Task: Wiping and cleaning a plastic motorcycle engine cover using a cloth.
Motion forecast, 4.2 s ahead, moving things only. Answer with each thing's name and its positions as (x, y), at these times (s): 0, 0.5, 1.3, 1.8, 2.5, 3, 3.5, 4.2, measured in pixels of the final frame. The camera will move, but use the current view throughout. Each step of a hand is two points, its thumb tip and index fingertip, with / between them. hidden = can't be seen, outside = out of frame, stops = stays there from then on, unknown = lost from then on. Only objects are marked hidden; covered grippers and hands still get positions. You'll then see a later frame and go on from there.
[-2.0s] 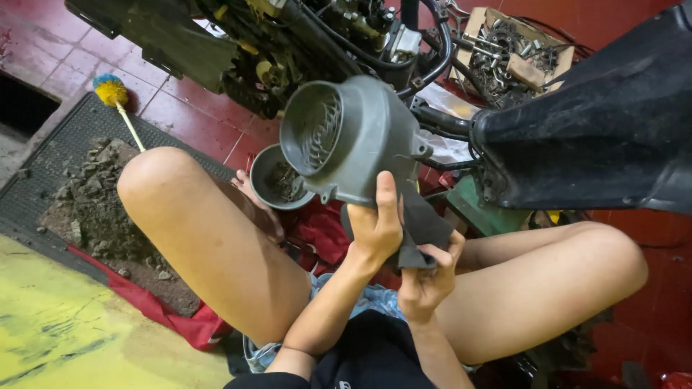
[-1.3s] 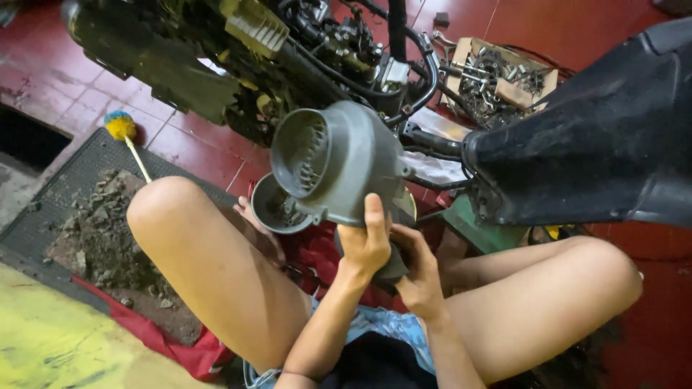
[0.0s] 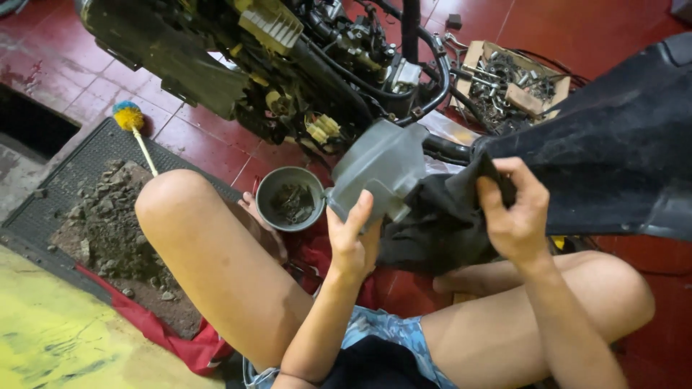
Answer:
gray plastic engine fan cover: (378, 171) (386, 185) (374, 144) (403, 152) (391, 156) (395, 172) (407, 163) (407, 182)
black cloth: (446, 218) (417, 241) (412, 237) (417, 236) (411, 239) (406, 242) (433, 241) (437, 236)
left hand: (371, 195)/(360, 177) (306, 221)/(356, 170) (341, 169)/(355, 160) (385, 179)/(389, 158) (391, 191)/(400, 188) (405, 188)/(385, 178) (434, 219)/(430, 189) (433, 216)/(426, 178)
right hand: (476, 178)/(474, 172) (432, 216)/(430, 188) (429, 213)/(427, 199) (435, 202)/(435, 193) (429, 220)/(420, 209) (414, 233)/(403, 223) (465, 200)/(465, 194) (454, 194)/(452, 186)

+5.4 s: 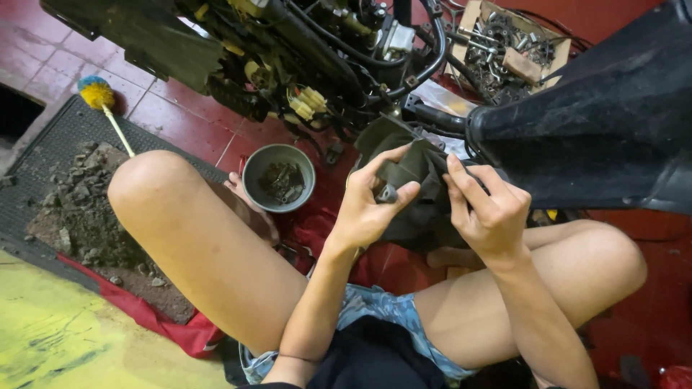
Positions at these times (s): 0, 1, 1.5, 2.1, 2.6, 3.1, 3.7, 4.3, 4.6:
left hand: (418, 192)/(411, 154) (416, 186)/(412, 148) (407, 174)/(403, 138) (405, 169)/(397, 135) (404, 170)/(396, 135) (403, 169)/(395, 135) (407, 169)/(399, 134) (409, 173)/(401, 137) (408, 181)/(400, 143)
right hand: (446, 172)/(445, 158) (442, 172)/(436, 159) (434, 179)/(443, 165) (447, 179)/(455, 156) (449, 184)/(457, 164) (438, 178)/(458, 178) (430, 193)/(457, 166) (441, 178)/(453, 160) (438, 179)/(444, 164)

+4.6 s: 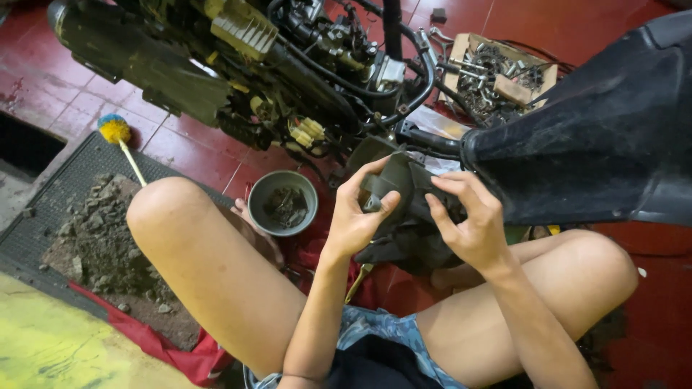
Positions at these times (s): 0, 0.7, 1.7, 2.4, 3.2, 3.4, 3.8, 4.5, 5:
left hand: (399, 197)/(391, 163) (399, 203)/(394, 171) (398, 207)/(395, 175) (402, 204)/(397, 174) (397, 199)/(393, 185) (391, 193)/(391, 188) (387, 193)/(386, 187) (401, 207)/(397, 180) (416, 220)/(399, 219)
right hand: (427, 195)/(431, 181) (418, 198)/(416, 193) (415, 209)/(412, 203) (415, 206)/(416, 197) (416, 215)/(415, 205) (415, 213)/(413, 201) (417, 210)/(408, 207) (421, 204)/(415, 201) (433, 192)/(435, 191)

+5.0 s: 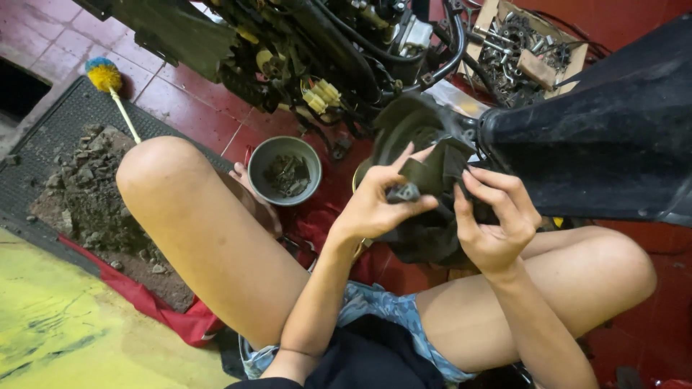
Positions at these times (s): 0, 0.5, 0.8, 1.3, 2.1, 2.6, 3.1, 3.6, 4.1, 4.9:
gray plastic engine fan cover: (419, 146) (410, 143) (409, 146) (405, 143) stops
black cloth: (432, 225) (433, 225) (428, 228) (428, 227) (418, 226) stops
left hand: (436, 206)/(416, 203) (429, 199)/(437, 160) (430, 199)/(445, 177) (426, 198)/(440, 177) (421, 193)/(436, 173) (420, 195)/(436, 171) (420, 193)/(434, 173) (420, 193)/(430, 175) (419, 190)/(430, 170) (417, 189)/(432, 168)
right hand: (459, 178)/(463, 177) (448, 187)/(451, 186) (441, 206)/(440, 198) (440, 205)/(437, 198) (432, 204)/(428, 194) (430, 198)/(428, 191) (435, 192)/(432, 185) (436, 186)/(434, 182) (439, 183)/(437, 181) (438, 188)/(435, 186)

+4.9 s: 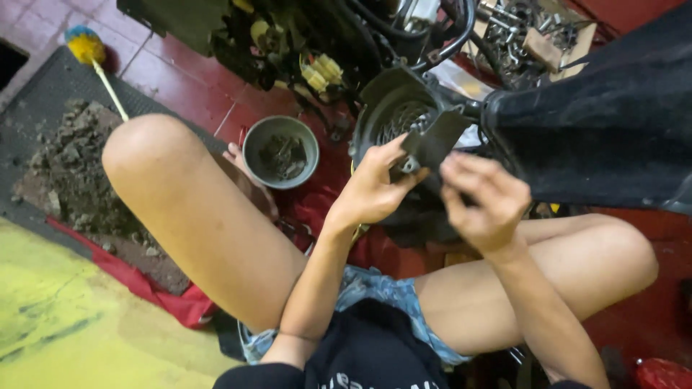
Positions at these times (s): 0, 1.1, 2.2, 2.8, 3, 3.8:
left hand: (423, 173)/(441, 151) (420, 178)/(435, 156) (417, 173)/(429, 145) (414, 170)/(420, 148) (410, 166)/(417, 152) (416, 165)/(419, 155)
right hand: (444, 172)/(441, 171) (434, 179)/(426, 176) (437, 173)/(430, 171) (448, 159)/(446, 156) (445, 163)/(441, 163) (444, 160)/(442, 161)

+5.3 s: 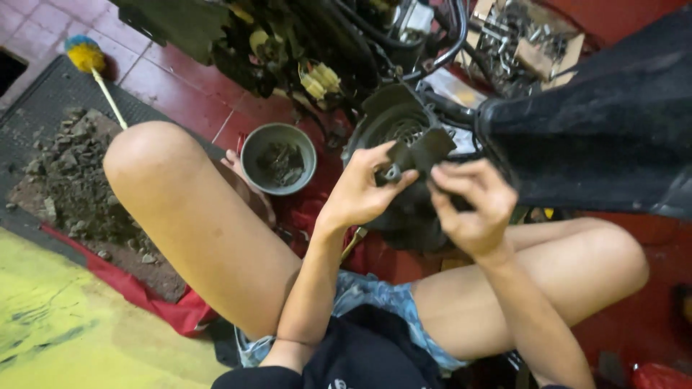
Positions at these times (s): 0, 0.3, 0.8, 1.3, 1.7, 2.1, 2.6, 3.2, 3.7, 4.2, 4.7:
gray plastic engine fan cover: (400, 135) (398, 135) (400, 132) (400, 133) (400, 140) (400, 141) (404, 141) (407, 145) (433, 159) (426, 161) (424, 161)
black cloth: (415, 216) (418, 216) (425, 218) (432, 214) (430, 213) (420, 222) (419, 216) (424, 221) (440, 221) stops
left hand: (414, 176)/(407, 179) (421, 176)/(410, 183) (424, 180)/(415, 184) (424, 184)/(423, 182) (427, 185)/(417, 184) (423, 181)/(411, 188) (421, 177)/(418, 181) (426, 179)/(424, 183) (430, 177)/(425, 168) (399, 141)/(395, 187) (409, 157)/(416, 167)
right hand: (431, 180)/(432, 176) (430, 182)/(433, 179) (434, 184)/(443, 181) (449, 174)/(454, 174) (449, 176)/(449, 175) (438, 190)/(435, 184) (433, 187)/(433, 184) (441, 180)/(440, 177) (473, 170)/(486, 168) (460, 177)/(474, 171) (457, 183)/(470, 180)

